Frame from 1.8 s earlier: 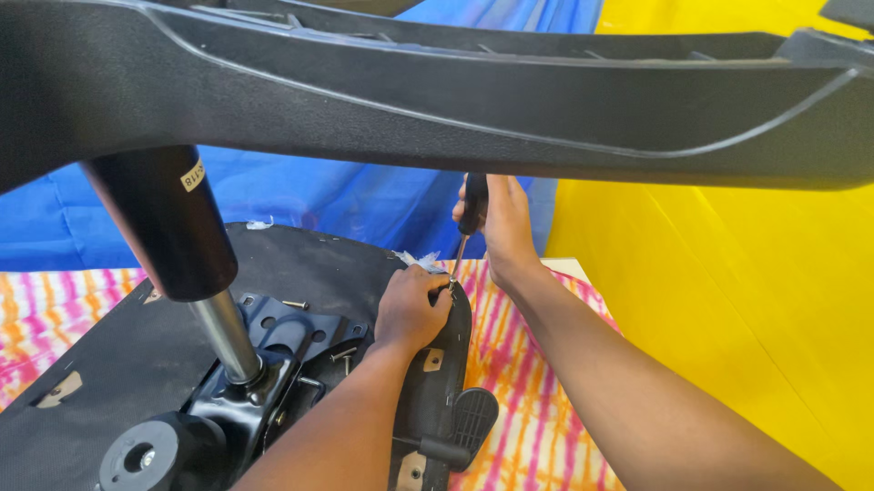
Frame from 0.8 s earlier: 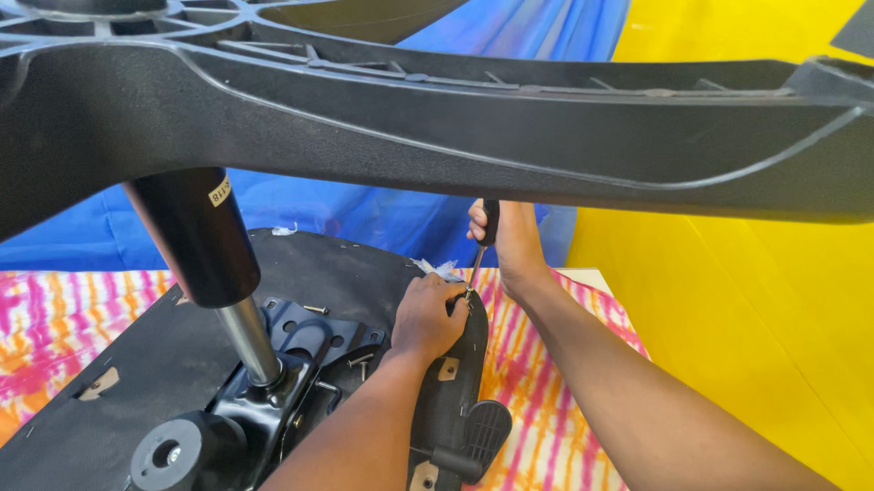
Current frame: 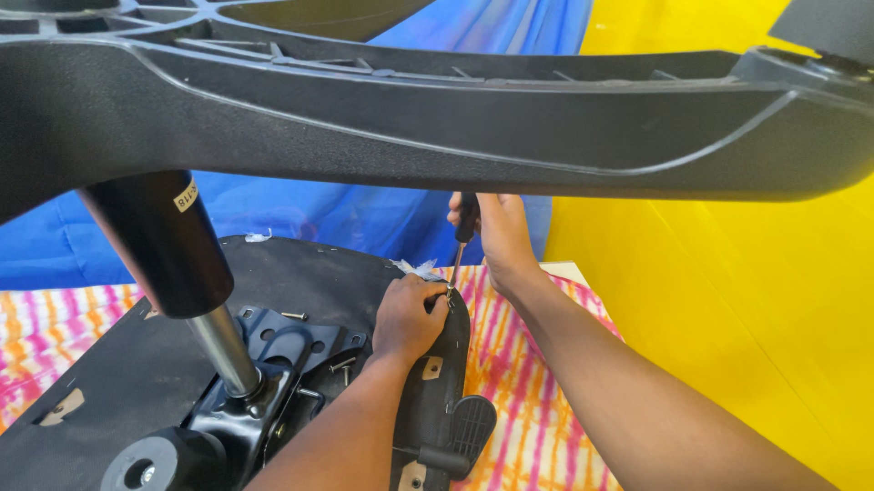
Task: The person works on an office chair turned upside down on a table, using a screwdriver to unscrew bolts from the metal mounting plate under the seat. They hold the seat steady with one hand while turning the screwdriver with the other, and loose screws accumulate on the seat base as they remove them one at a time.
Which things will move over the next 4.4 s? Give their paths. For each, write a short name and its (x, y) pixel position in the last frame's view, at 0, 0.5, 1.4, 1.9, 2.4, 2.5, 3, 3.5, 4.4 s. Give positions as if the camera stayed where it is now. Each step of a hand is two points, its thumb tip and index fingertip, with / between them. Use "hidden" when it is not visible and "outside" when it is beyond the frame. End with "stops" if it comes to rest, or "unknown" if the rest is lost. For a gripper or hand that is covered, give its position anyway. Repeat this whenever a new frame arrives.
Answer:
black-handled screwdriver: (464, 233) (467, 230) (482, 243) (486, 246) (510, 259) (515, 260) (522, 268) (501, 307) (521, 407)
black office chair: (246, 387) (246, 387) (246, 387) (246, 387) (246, 387) (246, 387) (246, 387) (246, 387) (229, 410)
left hand: (444, 298)/(443, 289) (446, 298)/(445, 289) (451, 288)/(438, 290) (448, 288)/(441, 285) (453, 289)/(442, 284) (453, 290)/(447, 281) (446, 275)/(433, 276) (438, 288)/(430, 286) (343, 420)/(347, 395)
right hand: (478, 178)/(460, 200) (488, 164)/(461, 188) (508, 171)/(477, 207) (512, 173)/(482, 207) (533, 184)/(504, 220) (532, 188)/(505, 225) (529, 197)/(507, 234) (476, 237)/(470, 276) (444, 360)/(474, 381)

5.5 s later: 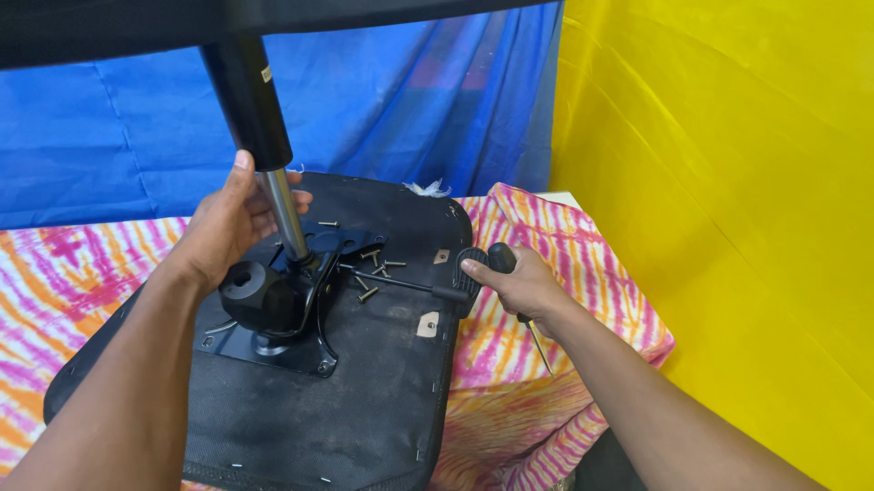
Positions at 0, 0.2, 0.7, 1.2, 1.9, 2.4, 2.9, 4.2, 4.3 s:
black-handled screwdriver: (520, 306) (521, 305) (519, 250) (438, 180) (443, 183) (450, 179) (465, 220) (541, 337) (547, 337)
black office chair: (299, 256) (300, 258) (306, 262) (293, 276) (310, 269) (311, 264) (298, 261) (308, 235) (309, 234)
left hand: (238, 150)/(298, 179) (245, 157)/(291, 188) (131, 352)/(116, 355) (123, 423)/(131, 482) (125, 403)/(145, 469) (112, 378)/(107, 436) (91, 312)/(82, 370) (135, 333)/(103, 342) (122, 371)/(87, 410)
right hand: (466, 264)/(487, 281) (465, 263)/(490, 280) (468, 221)/(487, 239) (418, 192)/(433, 194) (411, 200)/(432, 199) (424, 202)/(444, 203) (427, 239)/(457, 247) (459, 279)/(505, 306) (465, 277)/(496, 310)

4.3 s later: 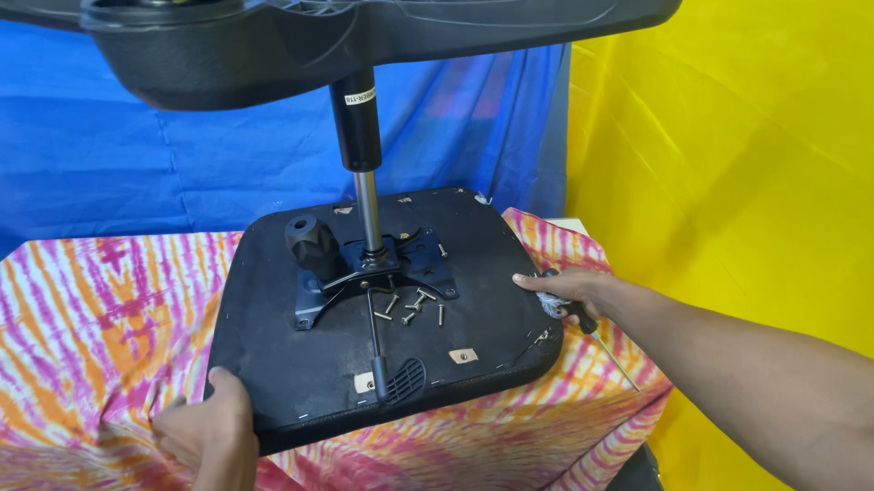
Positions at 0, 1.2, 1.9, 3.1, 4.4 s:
black-handled screwdriver: (586, 323) (578, 324) (443, 325) (465, 280) (454, 291)
black office chair: (374, 251) (360, 264) (377, 267) stops
left hand: (226, 371)/(188, 411) (195, 395)/(147, 473) (398, 309)/(402, 303) (428, 298)/(429, 284) (442, 327)/(432, 306)
right hand: (514, 279)/(541, 306) (513, 319)/(542, 329) (433, 349)/(439, 333) (456, 309)/(456, 308) (445, 317)/(458, 313)

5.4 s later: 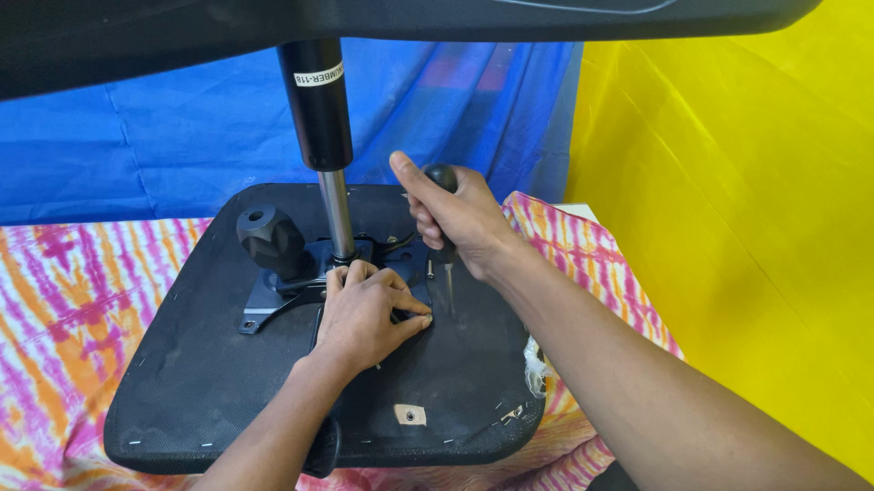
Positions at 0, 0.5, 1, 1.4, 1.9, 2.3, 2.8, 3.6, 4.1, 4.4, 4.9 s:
black-handled screwdriver: (445, 239) (441, 245) (439, 248) (438, 250) (436, 247) (432, 246) (427, 252) (425, 258) (426, 252) (430, 252) (417, 251)
left hand: (425, 324)/(426, 309) (426, 324)/(420, 309) (426, 324)/(419, 311) (426, 323)/(417, 313) (425, 324)/(418, 311) (424, 324)/(420, 310) (421, 324)/(420, 314) (409, 311)/(415, 310) (422, 323)/(421, 313) (423, 321)/(420, 313) (428, 316)/(423, 310)
right hand: (398, 165)/(423, 207) (409, 169)/(425, 213) (410, 176)/(426, 217) (409, 176)/(425, 219) (405, 175)/(421, 213) (437, 161)/(419, 204) (433, 191)/(412, 205) (401, 213)/(419, 212) (419, 196)/(404, 208) (409, 191)/(411, 206) (391, 205)/(407, 216)

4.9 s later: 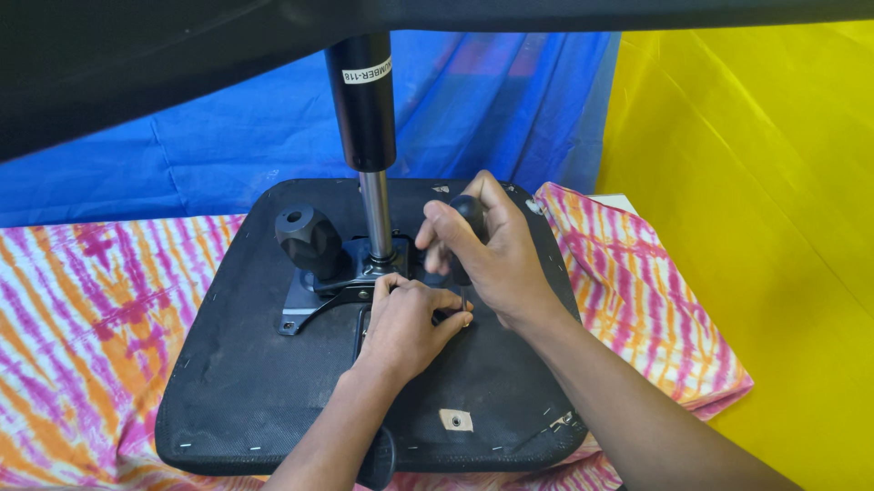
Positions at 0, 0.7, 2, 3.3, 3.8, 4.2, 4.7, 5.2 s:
right hand: (438, 208)/(452, 219) (457, 201)/(467, 209) (438, 218)/(454, 227) (476, 192)/(443, 233) (485, 192)/(449, 237) (457, 207)/(439, 232) (483, 200)/(448, 226) (459, 200)/(440, 218)

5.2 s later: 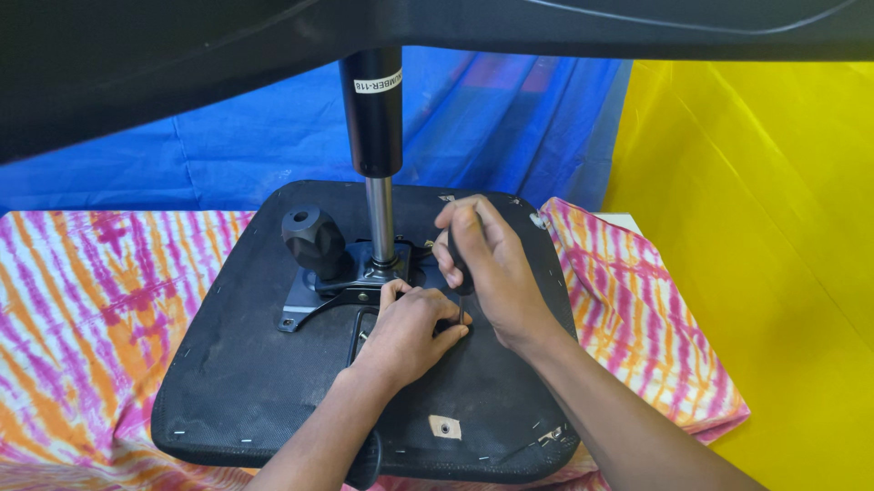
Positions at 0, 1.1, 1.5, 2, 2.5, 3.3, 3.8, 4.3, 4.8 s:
left hand: (463, 332)/(461, 328) (458, 335)/(458, 332) (458, 337)/(461, 331) (459, 336)/(461, 331) (456, 336)/(459, 334) (442, 328)/(452, 326) (442, 325)/(452, 323) (437, 320)/(452, 331) (442, 326)/(452, 330)
right hand: (461, 210)/(441, 226) (478, 209)/(436, 236) (441, 227)/(448, 231) (457, 215)/(438, 236) (466, 211)/(441, 231) (440, 234)/(447, 245) (440, 238)/(445, 246) (475, 214)/(437, 228) (453, 221)/(467, 237)

